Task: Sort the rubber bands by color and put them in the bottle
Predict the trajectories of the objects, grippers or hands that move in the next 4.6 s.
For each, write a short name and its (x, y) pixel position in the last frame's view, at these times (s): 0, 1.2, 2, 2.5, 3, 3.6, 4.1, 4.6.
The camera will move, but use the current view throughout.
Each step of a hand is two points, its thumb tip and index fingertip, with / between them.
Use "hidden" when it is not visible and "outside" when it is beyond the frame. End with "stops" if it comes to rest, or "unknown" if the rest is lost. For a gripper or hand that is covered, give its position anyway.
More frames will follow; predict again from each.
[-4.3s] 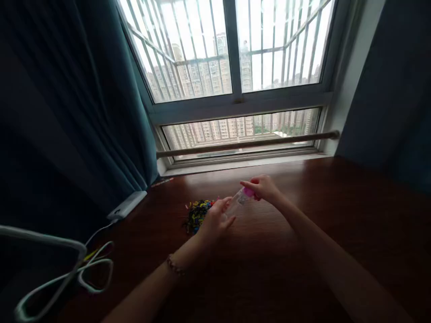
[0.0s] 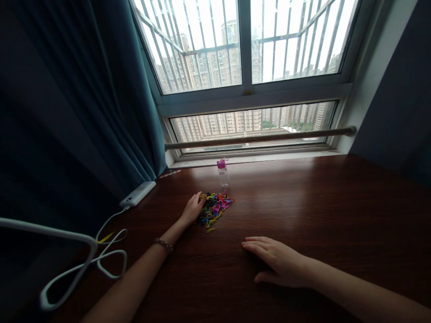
clear plastic bottle: (224, 177) (224, 177) (224, 177) (224, 177) (224, 177) (225, 174) (247, 182) (253, 186)
pink bottle cap: (222, 164) (222, 164) (222, 164) (222, 164) (222, 164) (223, 162) (261, 179) (269, 178)
pile of colorful rubber bands: (213, 208) (246, 198) (247, 201) (245, 199) (248, 198) (245, 198) (256, 200) (256, 200)
left hand: (206, 198)/(202, 194) (217, 218)/(211, 198) (241, 234)/(242, 197) (242, 207)/(234, 186) (244, 198)/(242, 185) (231, 181)/(225, 174) (241, 190)/(240, 179) (251, 196)/(248, 182)
right hand: (259, 289)/(243, 247) (239, 219)/(235, 219) (253, 219)/(255, 192) (249, 197)/(248, 184) (252, 192)/(250, 179) (251, 196)/(247, 183) (263, 177)/(263, 184) (271, 179)/(266, 173)

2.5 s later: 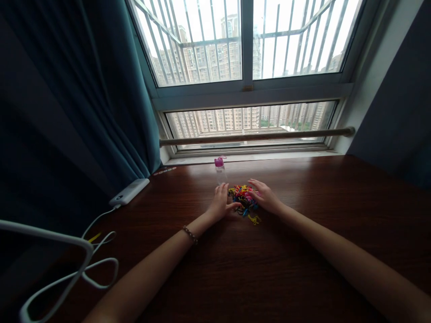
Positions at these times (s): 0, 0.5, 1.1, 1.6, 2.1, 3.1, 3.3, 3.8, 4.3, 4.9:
clear plastic bottle: (221, 175) (221, 175) (222, 173) (246, 182) (253, 186) (248, 190) (244, 185) (249, 178) (272, 170) (276, 173)
pink bottle cap: (219, 162) (219, 162) (221, 161) (262, 179) (270, 178) (273, 177) (279, 168) (288, 181) (286, 183) (285, 186)
pile of colorful rubber bands: (243, 199) (247, 198) (244, 198) (253, 199) stops
left hand: (240, 207)/(232, 186) (243, 198)/(241, 184) (229, 180)/(223, 173) (240, 190)/(239, 178) (250, 196)/(247, 182) (239, 182)/(253, 197) (234, 179)/(250, 192) (253, 190)/(254, 181) (274, 179)/(271, 171) (278, 181)/(274, 173)
right hand: (248, 197)/(246, 183) (250, 192)/(249, 179) (250, 196)/(246, 183) (263, 177)/(263, 184) (272, 179)/(266, 173) (273, 186)/(266, 164) (274, 177)/(272, 158) (284, 180)/(286, 174) (284, 187)/(284, 175) (283, 190)/(283, 177)

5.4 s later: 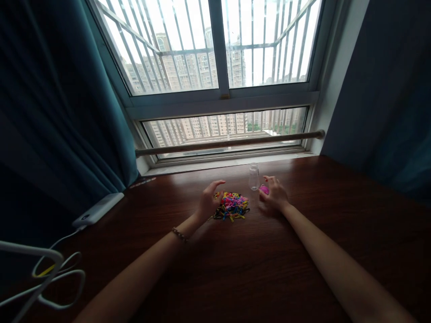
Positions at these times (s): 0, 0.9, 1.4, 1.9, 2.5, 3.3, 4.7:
black rubber band: hidden hidden hidden hidden (251, 203) (222, 242) (222, 242)
left hand: (224, 191)/(226, 183) (215, 218)/(214, 217) (216, 218)/(215, 219) (210, 209)/(210, 208) (212, 210)/(212, 210) (211, 213)/(212, 213) (217, 225)/(218, 227)
right hand: (261, 189)/(264, 178) (248, 211)/(247, 209) (249, 210)/(248, 211) (250, 205)/(249, 201) (251, 201)/(251, 201) (231, 230)/(232, 231) (238, 221)/(231, 214)

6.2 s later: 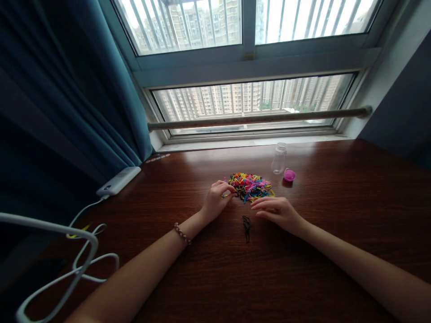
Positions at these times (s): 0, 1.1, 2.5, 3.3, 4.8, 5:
left hand: (235, 194)/(235, 193) (232, 192)/(235, 192) (232, 193)/(233, 192) (242, 203)/(243, 202) (235, 198)/(240, 192) (234, 196)/(239, 192)
right hand: (260, 211)/(254, 207) (269, 195)/(261, 185) (259, 217)/(256, 223) (263, 203)/(257, 201) (250, 206)/(240, 199) (248, 206)/(239, 198)

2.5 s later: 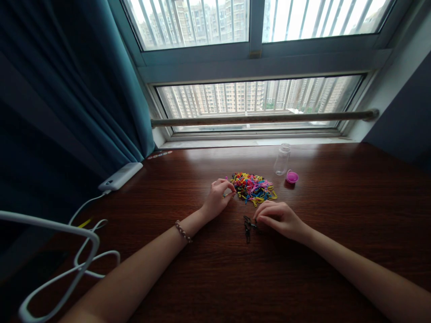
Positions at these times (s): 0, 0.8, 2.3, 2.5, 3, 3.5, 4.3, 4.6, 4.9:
pile of colorful rubber bands: (253, 188) (253, 188) (250, 180) stops
left hand: (234, 193)/(235, 192) (244, 203)/(244, 202) (236, 198)/(242, 192) (236, 196)/(241, 192) (232, 193)/(233, 194) (229, 188)/(231, 186) (226, 182)/(225, 180) (227, 183)/(225, 183) (226, 182)/(226, 183)
right hand: (260, 219)/(257, 224) (265, 204)/(259, 202) (251, 206)/(241, 199) (249, 207)/(241, 198) (255, 198)/(245, 193) (251, 206)/(243, 201) (254, 201)/(245, 198) (256, 192)/(252, 191) (259, 187)/(257, 185)

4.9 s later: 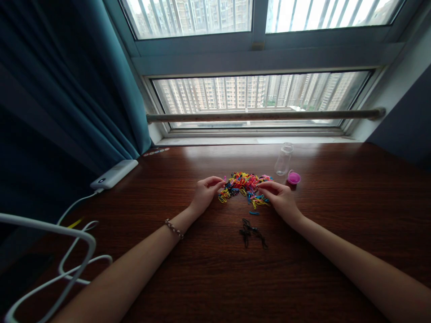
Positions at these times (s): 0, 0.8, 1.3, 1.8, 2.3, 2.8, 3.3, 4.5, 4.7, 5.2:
black rubber band: hidden hidden (229, 189) (247, 210) (249, 212) (249, 212) hidden hidden hidden hidden
left hand: (225, 183)/(224, 184) (234, 196)/(232, 193) (230, 189)/(230, 190) (243, 207)/(247, 208) (233, 196)/(237, 191) (233, 194)/(236, 190) (247, 214)/(249, 211) (226, 189)/(226, 190) (227, 191)/(227, 191) (229, 193)/(231, 194)
right hand: (260, 189)/(257, 187) (246, 232)/(244, 224) (271, 180)/(267, 179) (263, 194)/(254, 193) (264, 192)/(255, 183) (259, 196)/(254, 189) (259, 197)/(253, 189) (265, 189)/(263, 186) (264, 193)/(261, 186) (267, 185)/(264, 185)

